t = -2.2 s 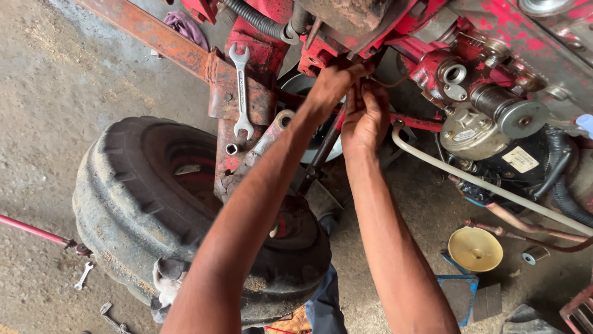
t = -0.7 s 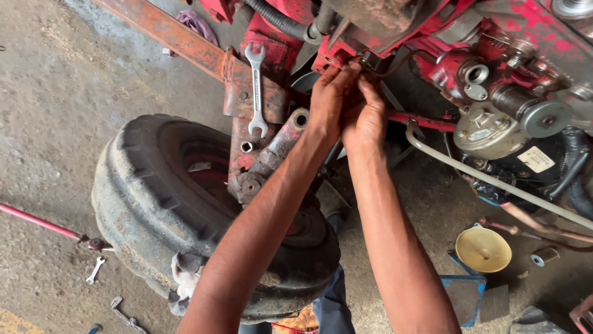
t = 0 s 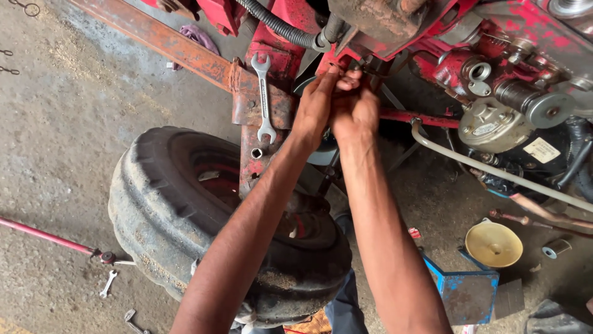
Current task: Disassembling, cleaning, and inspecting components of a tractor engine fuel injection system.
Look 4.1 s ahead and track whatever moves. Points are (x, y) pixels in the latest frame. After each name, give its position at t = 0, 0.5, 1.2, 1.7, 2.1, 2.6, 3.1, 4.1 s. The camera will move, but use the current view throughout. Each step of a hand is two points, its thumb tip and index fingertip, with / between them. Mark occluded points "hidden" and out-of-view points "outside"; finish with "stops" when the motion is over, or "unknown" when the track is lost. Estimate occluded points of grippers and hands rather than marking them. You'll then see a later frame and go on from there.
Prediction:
grey and white cloth rag: (195, 268) (195, 268) (195, 268) (195, 268) (195, 268) (195, 268) (271, 330) outside
left hand: (331, 67)/(348, 80) (327, 62)/(343, 69) (325, 60)/(338, 69) (327, 61)/(339, 72) (327, 60)/(339, 71) (330, 60)/(342, 72) (328, 60)/(339, 72) outside/(309, 330)
right hand: (365, 71)/(361, 72) (364, 67)/(357, 72) (366, 64)/(360, 72) (364, 65)/(363, 73) (366, 66)/(365, 70) (365, 67)/(365, 74) (364, 72)/(362, 71) (536, 230)/(508, 233)

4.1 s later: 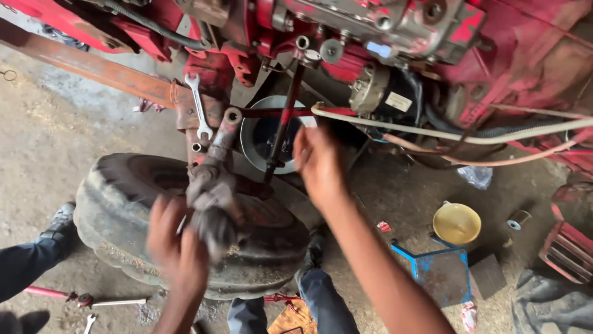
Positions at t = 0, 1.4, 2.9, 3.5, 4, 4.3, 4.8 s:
grey and white cloth rag: (215, 223) (412, 213) outside outside outside outside outside
left hand: (189, 223)/(190, 209) (327, 203)/(330, 208) outside outside outside outside outside
right hand: (317, 126)/(307, 133) (526, 220)/(484, 206) unknown

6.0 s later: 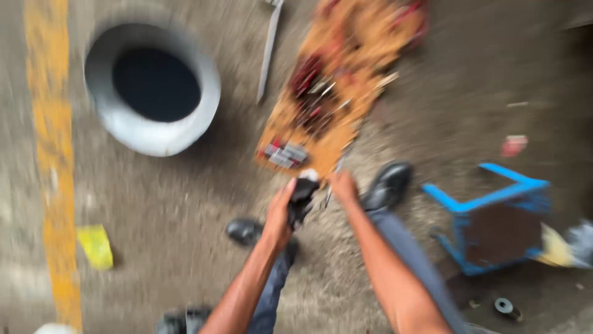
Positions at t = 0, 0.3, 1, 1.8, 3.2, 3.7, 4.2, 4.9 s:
grey and white cloth rag: (302, 197) (492, 212) hidden hidden hidden hidden hidden hidden
long ring spanner: (337, 173) (453, 213) hidden hidden hidden hidden hidden hidden
left hand: (293, 183)/(303, 181) (577, 250)/(503, 190) unknown
right hand: (331, 174)/(338, 178) (550, 282)/(523, 263) unknown

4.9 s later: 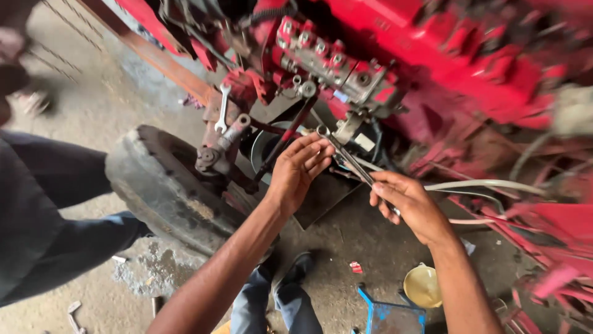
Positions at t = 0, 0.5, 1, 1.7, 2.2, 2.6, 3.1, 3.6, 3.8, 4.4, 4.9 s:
long ring spanner: (357, 169) (343, 138) (309, 173) outside hidden outside outside outside outside outside outside
left hand: (313, 144)/(320, 134) (314, 117)/(318, 114) (301, 151)/(311, 154) outside unknown
right hand: (378, 187)/(366, 181) (359, 156)/(357, 144) (322, 195)/(317, 193) outside unknown

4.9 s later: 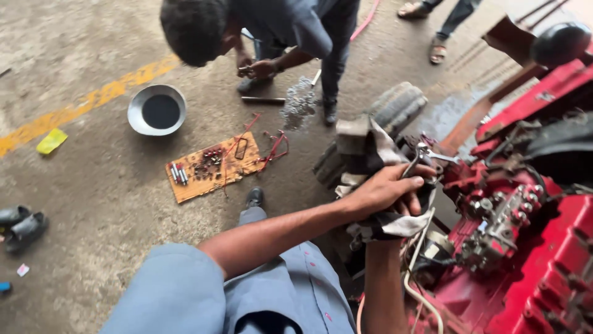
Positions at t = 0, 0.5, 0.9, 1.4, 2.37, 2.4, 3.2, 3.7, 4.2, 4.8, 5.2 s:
grey and white cloth rag: (385, 176) (338, 201) (295, 173) (175, 179) outside outside outside outside outside outside outside
long ring spanner: (398, 184) (343, 182) (265, 170) (160, 130) outside outside outside outside outside outside outside
left hand: (419, 184)/(434, 177) (360, 170)/(362, 166) (272, 167)/(279, 145) (146, 123)/(168, 115) outside outside outside outside outside outside outside
right hand: (421, 195)/(416, 200) (361, 182)/(352, 172) (296, 160)/(289, 154) (193, 147)/(192, 147) outside outside outside outside outside outside outside

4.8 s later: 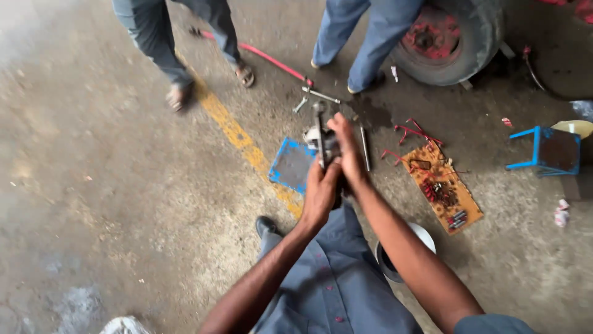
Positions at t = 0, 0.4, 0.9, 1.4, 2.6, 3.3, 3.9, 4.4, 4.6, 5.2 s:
grey and white cloth rag: (324, 148) (288, 96) (281, 109) (282, 116) (358, 79) outside outside outside outside outside
long ring spanner: (321, 144) (280, 94) (273, 110) (276, 116) (364, 74) outside outside outside outside outside
small open-ended spanner: (300, 104) (300, 104) (297, 103) (306, 112) (405, 82) outside outside outside outside outside
left hand: (336, 164)/(337, 154) (291, 96)/(290, 97) (281, 110)/(282, 110) (283, 114)/(284, 115) (367, 84)/(364, 87) outside outside outside outside outside
right hand: (338, 131)/(334, 118) (306, 91)/(300, 94) (298, 104)/(296, 103) (307, 110)/(308, 108) (413, 89)/(407, 90) outside outside outside outside outside

